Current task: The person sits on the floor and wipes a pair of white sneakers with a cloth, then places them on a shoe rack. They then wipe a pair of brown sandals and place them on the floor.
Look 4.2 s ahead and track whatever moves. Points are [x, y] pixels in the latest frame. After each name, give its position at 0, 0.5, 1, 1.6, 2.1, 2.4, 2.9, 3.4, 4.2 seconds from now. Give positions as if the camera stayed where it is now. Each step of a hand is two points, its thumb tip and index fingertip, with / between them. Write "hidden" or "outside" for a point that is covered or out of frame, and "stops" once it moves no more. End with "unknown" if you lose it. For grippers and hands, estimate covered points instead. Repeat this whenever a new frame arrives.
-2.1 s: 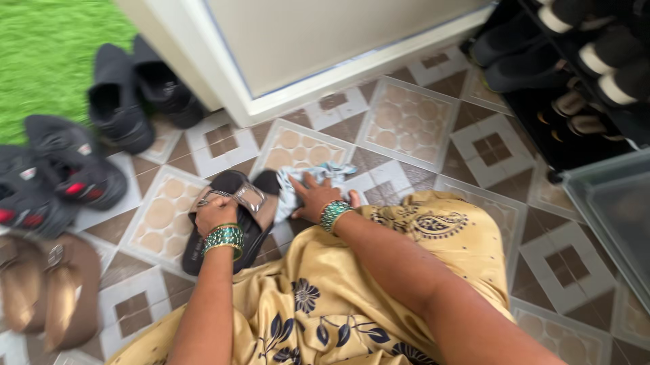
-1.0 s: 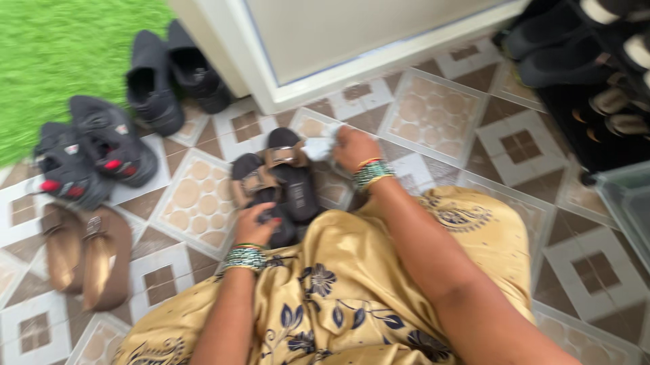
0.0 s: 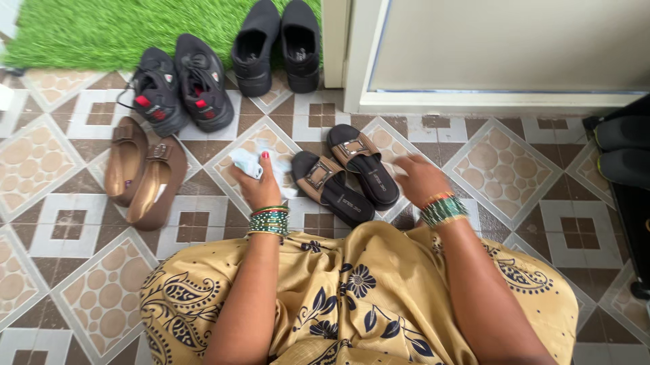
light blue cloth: [254, 167] [308, 158] [317, 162] [284, 166] [311, 173] [288, 183] [359, 177] [358, 179] [395, 172]
brown buckled sandal with black sole: [331, 189] [345, 195] [346, 195] [334, 206] [345, 203] [339, 187] [337, 177] stops
left hand: [265, 159]/[246, 163] [315, 183]/[311, 162] [310, 174]/[317, 171] [286, 178]/[278, 169] [308, 192]/[312, 179] [300, 195]/[294, 183] [352, 208]/[351, 193] [350, 201]/[351, 198] [364, 204]/[366, 190]
right hand: [396, 176]/[393, 161] [376, 222]/[366, 214] [368, 220]/[370, 215] [373, 215]/[374, 214] [366, 226]/[371, 206] [357, 225]/[370, 205] [370, 216]/[374, 201] [364, 220]/[372, 197] [397, 177]/[409, 151]

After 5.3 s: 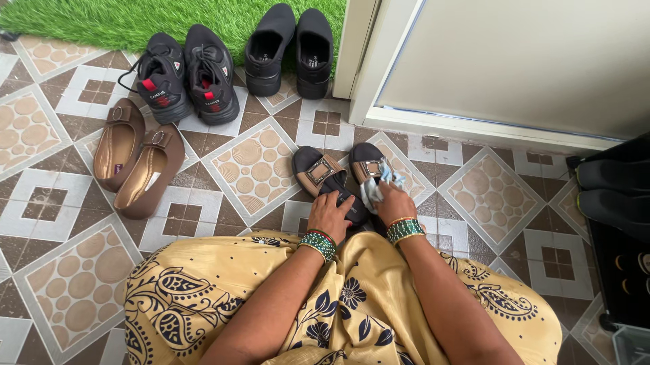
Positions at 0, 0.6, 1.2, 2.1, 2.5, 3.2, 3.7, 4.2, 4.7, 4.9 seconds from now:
light blue cloth: [378, 186] [379, 195] [350, 200] [381, 206] [374, 192] [380, 189] [366, 184] [349, 217] [362, 196] [342, 184]
brown buckled sandal with black sole: [327, 185] [334, 187] [325, 186] [333, 195] [334, 196] [343, 202] stops
left hand: [348, 222]/[352, 197] [332, 200]/[333, 170] [320, 199]/[334, 181] [324, 200]/[339, 177] [322, 200]/[341, 178] [360, 191]/[352, 175] [328, 172]/[330, 177] [345, 160]/[342, 150] [349, 177]/[352, 170] [324, 168]/[320, 164]
right hand: [375, 203]/[380, 185] [381, 213]/[391, 198] [352, 220]/[336, 212] [389, 223]/[385, 222] [382, 198]/[374, 185] [389, 170]/[384, 171] [402, 167]/[392, 162] [358, 210]/[349, 207] [366, 191]/[356, 186] [373, 188]/[383, 152]

